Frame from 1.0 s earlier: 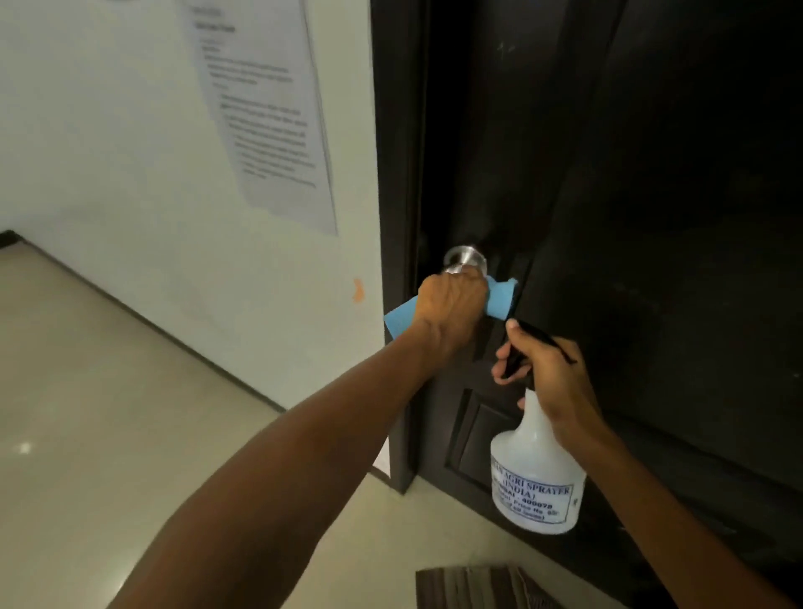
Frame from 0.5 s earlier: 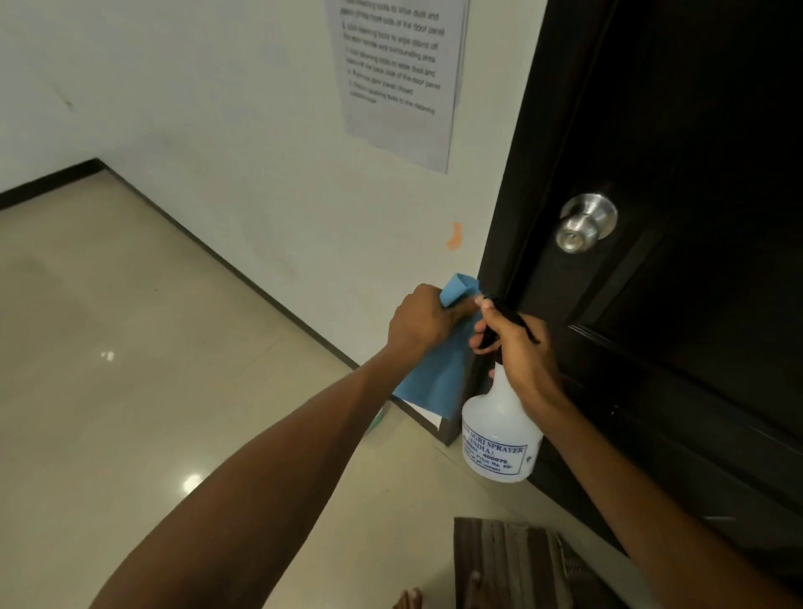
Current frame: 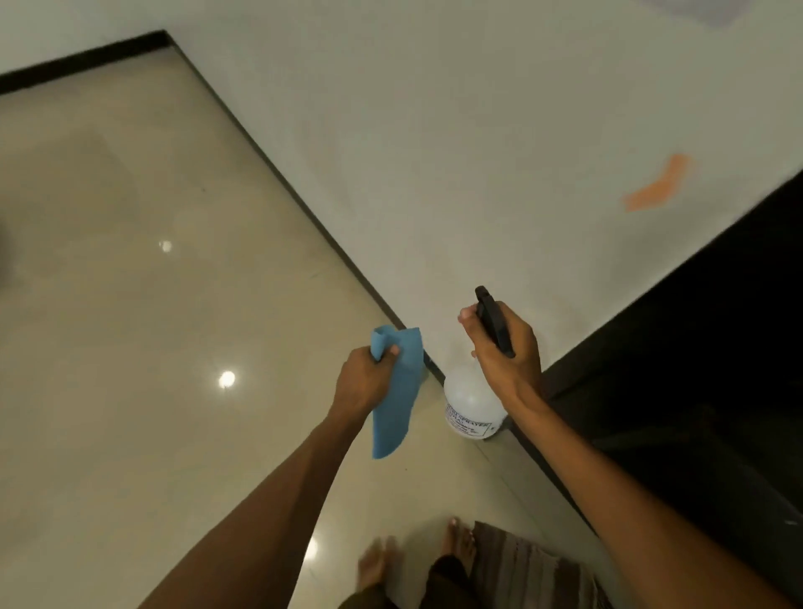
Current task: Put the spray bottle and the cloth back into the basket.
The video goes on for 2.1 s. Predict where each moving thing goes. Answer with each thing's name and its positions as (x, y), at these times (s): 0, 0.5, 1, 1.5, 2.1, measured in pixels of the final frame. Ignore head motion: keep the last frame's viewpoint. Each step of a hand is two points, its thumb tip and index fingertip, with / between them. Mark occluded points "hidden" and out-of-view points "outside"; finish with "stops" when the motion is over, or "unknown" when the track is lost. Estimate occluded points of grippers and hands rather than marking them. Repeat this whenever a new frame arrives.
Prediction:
blue cloth: (398, 387) (375, 393) (394, 393) (394, 400) (394, 403)
white spray bottle with black trigger: (478, 380) (414, 362) (404, 361) (400, 376) (400, 376)
left hand: (394, 346)/(392, 368) (367, 374)/(362, 379) (383, 374)/(375, 380) (382, 383)/(372, 371) (398, 396)/(387, 393)
right hand: (467, 307)/(467, 325) (411, 332)/(410, 335) (400, 336)/(399, 337) (392, 360)/(395, 352) (389, 371)/(401, 354)

